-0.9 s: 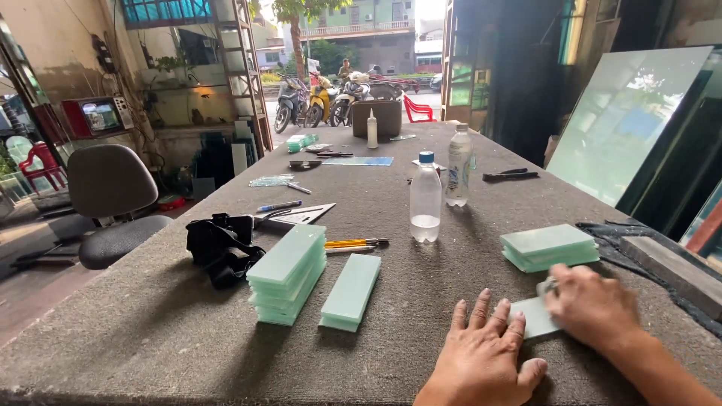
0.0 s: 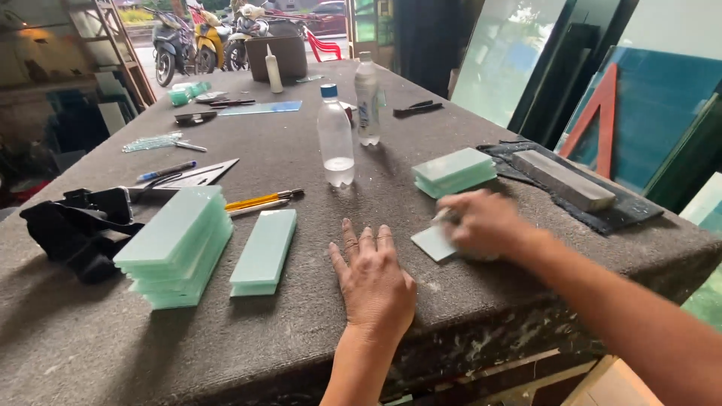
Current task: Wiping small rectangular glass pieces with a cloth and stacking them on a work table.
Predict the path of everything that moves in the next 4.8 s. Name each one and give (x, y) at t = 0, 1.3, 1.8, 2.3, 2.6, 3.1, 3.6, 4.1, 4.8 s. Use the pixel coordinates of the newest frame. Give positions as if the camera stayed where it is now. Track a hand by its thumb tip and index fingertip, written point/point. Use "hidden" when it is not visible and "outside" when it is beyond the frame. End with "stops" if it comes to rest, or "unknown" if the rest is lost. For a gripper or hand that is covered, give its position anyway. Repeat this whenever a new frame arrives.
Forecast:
small pale green rectangular glass piece: (441, 240) (441, 240) (457, 237) (452, 238) (455, 237) (468, 228) (451, 252) (446, 254) (475, 235)
crumpled gray cloth: (450, 220) (478, 216) (496, 207) (480, 212) (485, 217) (527, 190) (492, 210) (459, 219) (418, 252)
left hand: (395, 274)/(382, 227) (406, 236)/(408, 201) (454, 259)/(425, 215) (454, 255)/(416, 236) (451, 259)/(421, 230) (444, 234)/(436, 232) (432, 278)/(419, 237) (394, 277)/(397, 250) (395, 276)/(394, 250)
right hand: (445, 226)/(447, 230) (476, 213)/(476, 208) (498, 209)/(506, 202) (479, 225)/(470, 204) (485, 233)/(472, 204) (524, 198)/(528, 175) (495, 197)/(490, 198) (447, 225)/(461, 230) (421, 255)/(436, 253)

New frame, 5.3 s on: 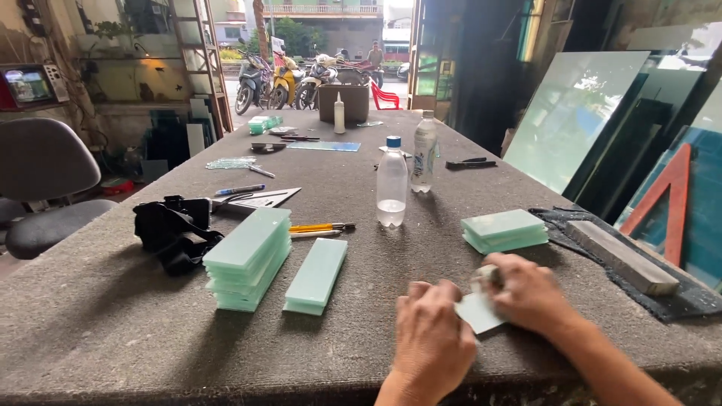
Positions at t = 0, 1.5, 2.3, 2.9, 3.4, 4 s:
small pale green rectangular glass piece: (479, 311) (495, 303) (498, 306) (503, 299) (504, 296) (505, 293)
crumpled gray cloth: (487, 276) (519, 274) (526, 275) (611, 310) (501, 296) (604, 288)
left hand: (460, 322)/(460, 311) (486, 323)/(475, 308) (498, 335)/(476, 323) (492, 322)/(459, 302) (486, 317)/(479, 294) (481, 298)/(468, 262)
right hand: (481, 284)/(487, 283) (508, 278)/(514, 280) (518, 277)/(525, 283) (595, 288)/(593, 285) (501, 287)/(489, 272) (613, 277)/(609, 260)

